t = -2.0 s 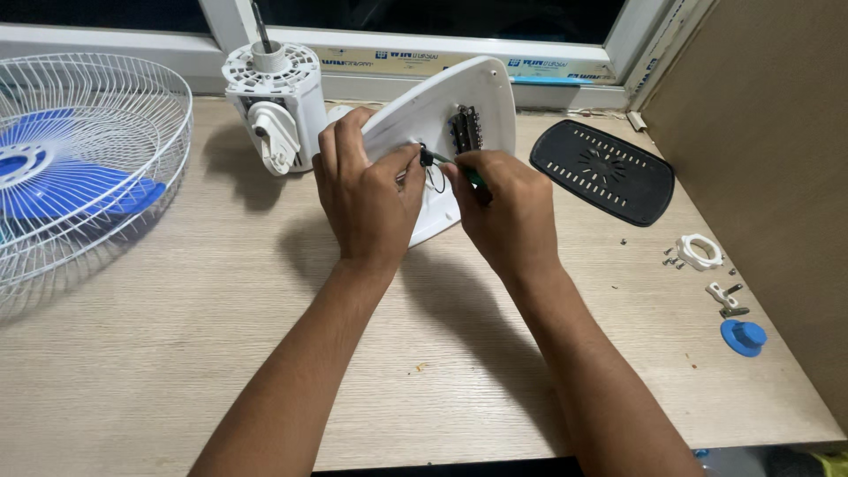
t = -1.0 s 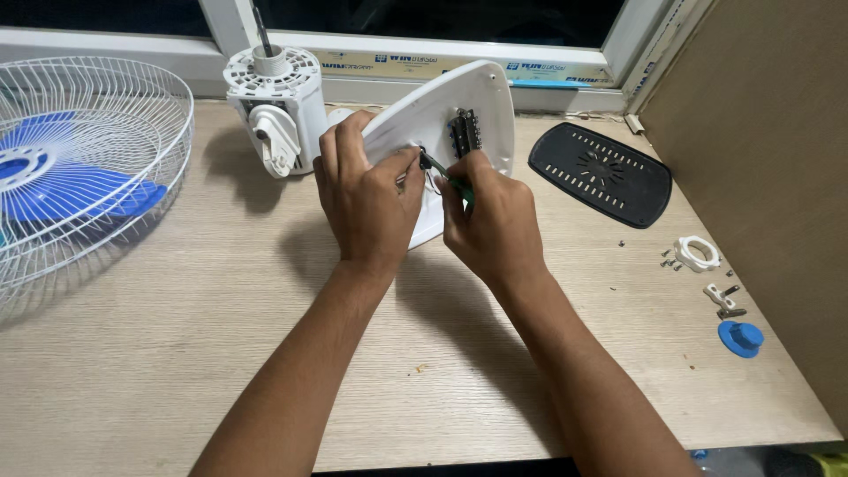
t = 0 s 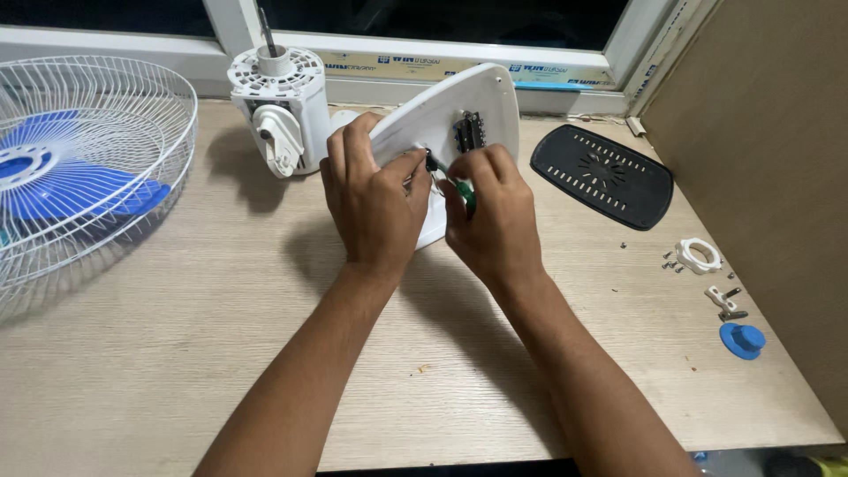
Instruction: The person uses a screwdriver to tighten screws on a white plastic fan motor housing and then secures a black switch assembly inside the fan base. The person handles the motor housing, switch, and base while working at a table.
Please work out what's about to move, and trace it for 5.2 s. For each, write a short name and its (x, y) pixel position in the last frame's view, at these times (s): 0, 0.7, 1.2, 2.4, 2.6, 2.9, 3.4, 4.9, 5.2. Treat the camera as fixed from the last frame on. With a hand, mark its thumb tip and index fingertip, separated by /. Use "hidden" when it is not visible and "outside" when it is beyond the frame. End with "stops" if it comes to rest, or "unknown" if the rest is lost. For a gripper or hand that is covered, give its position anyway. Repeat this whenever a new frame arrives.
green-handled screwdriver: (458, 186) (457, 187) (464, 179) (461, 166) (464, 168) (464, 181) (461, 178) (491, 147) (481, 154)
right hand: (443, 184)/(454, 171) (442, 185)/(442, 175) (436, 172)/(460, 170) (444, 172)/(466, 165) (457, 175)/(473, 159) (442, 172)/(465, 177) (444, 176)/(464, 177) (482, 162)/(472, 148) (466, 165)/(463, 157)

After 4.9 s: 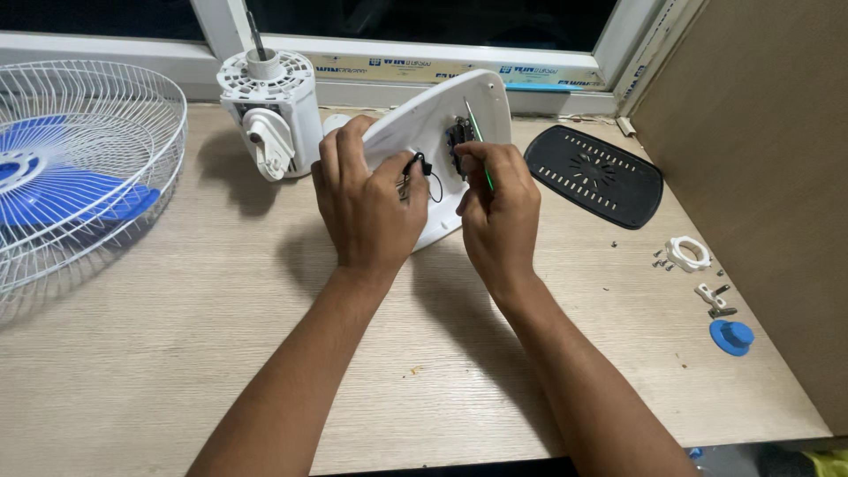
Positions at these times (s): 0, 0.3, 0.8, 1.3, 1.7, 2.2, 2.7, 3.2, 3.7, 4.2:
green-handled screwdriver: (480, 148) (470, 156) (469, 161) (462, 164) (475, 150) (450, 147) (447, 141) (450, 146) (452, 144) (547, 178)
small black wired component: (424, 166) (424, 168) (425, 169) (427, 169) (426, 167) (427, 171) (429, 168) (429, 169) (430, 170) (439, 177)
left hand: (420, 169)/(406, 156) (419, 171)/(405, 161) (419, 171)/(406, 160) (418, 171)/(406, 162) (418, 171)/(406, 161) (419, 174)/(409, 161) (420, 173)/(410, 164) (423, 172)/(411, 163) (422, 175)/(413, 166) (438, 180)/(421, 173)
right hand: (471, 164)/(461, 149) (456, 166)/(452, 159) (452, 168)/(447, 164) (452, 164)/(457, 136) (459, 169)/(451, 142) (434, 166)/(431, 156) (430, 167)/(432, 159) (430, 171)/(435, 159) (437, 174)/(445, 159) (525, 173)/(527, 173)

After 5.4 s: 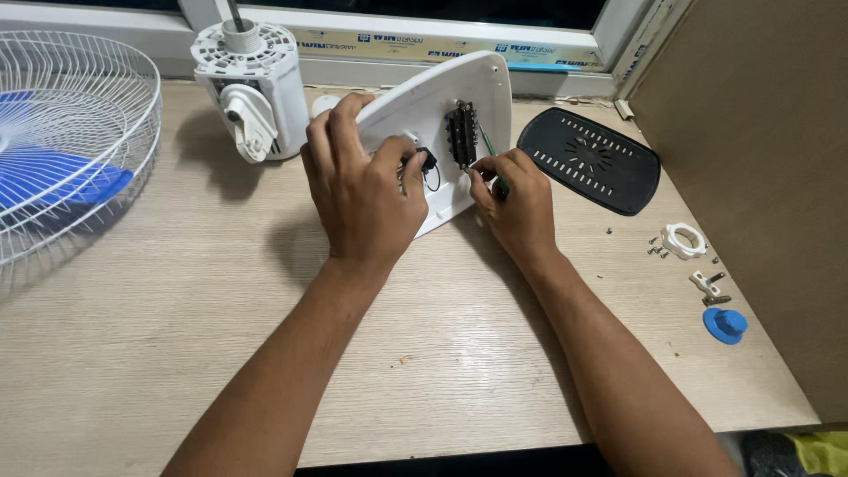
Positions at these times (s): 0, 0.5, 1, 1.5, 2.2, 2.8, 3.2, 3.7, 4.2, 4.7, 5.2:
green-handled screwdriver: (494, 164) (494, 168) (489, 162) (527, 162) (510, 178) (509, 180) (510, 182) (509, 180) (499, 183) stops
left hand: (421, 161)/(408, 156) (422, 161)/(407, 155) (423, 159)/(405, 152) (423, 158)/(407, 154) (422, 159)/(404, 154) (427, 158)/(405, 152) (424, 157)/(404, 153) (415, 137)/(379, 95) (345, 131)/(359, 94) stops
right hand: (472, 175)/(476, 168) (471, 173)/(475, 166) (468, 169)/(470, 164) (513, 163)/(509, 152) (502, 184)/(504, 166) (496, 183)/(499, 173) (496, 183)/(499, 174) (495, 178)/(496, 170) (490, 182)/(502, 172) (489, 174)/(494, 186) (488, 179)/(494, 179)

